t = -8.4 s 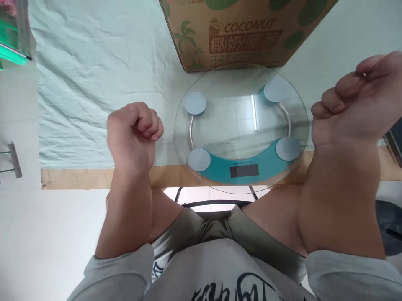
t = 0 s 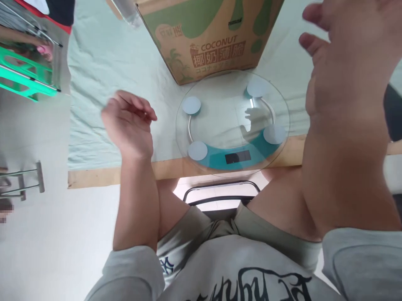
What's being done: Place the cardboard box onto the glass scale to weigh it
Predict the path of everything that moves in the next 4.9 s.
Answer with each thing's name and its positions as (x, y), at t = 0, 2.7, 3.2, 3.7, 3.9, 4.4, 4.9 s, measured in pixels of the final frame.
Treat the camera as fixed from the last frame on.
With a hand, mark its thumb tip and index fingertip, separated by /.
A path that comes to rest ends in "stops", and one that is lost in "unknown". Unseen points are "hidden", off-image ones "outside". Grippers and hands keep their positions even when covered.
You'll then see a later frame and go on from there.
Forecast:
brown and green cardboard box: (210, 35) (209, 54) (217, 60) (245, 81) (260, 90) (245, 82) (245, 82)
left hand: (121, 93)/(138, 110) (161, 61)/(138, 15) unknown

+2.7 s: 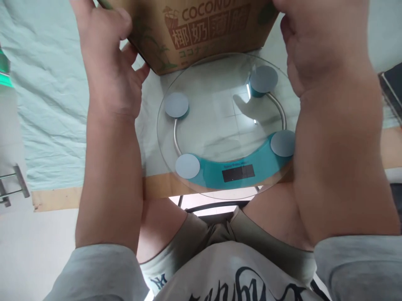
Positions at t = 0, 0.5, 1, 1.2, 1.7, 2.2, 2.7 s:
brown and green cardboard box: (198, 27) (210, 36) hidden hidden (257, 76) stops

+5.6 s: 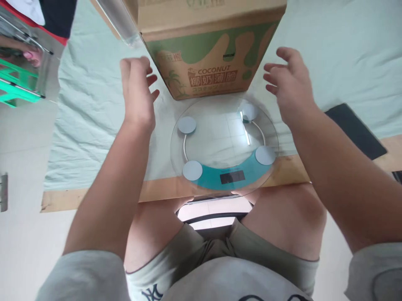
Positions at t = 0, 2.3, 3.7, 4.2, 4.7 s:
brown and green cardboard box: (210, 43) (210, 43) (216, 75) (227, 91) (251, 128)
left hand: (149, 73)/(139, 79) (145, 134)/(117, 145) (161, 79)/(175, 50) unknown
right hand: (268, 79)/(273, 57) (296, 96)/(307, 89) (250, 82)/(262, 35) unknown

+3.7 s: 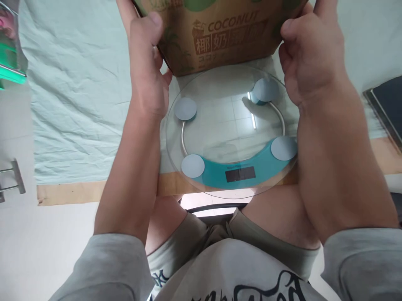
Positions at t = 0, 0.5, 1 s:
brown and green cardboard box: (223, 29) (242, 52) (294, 115)

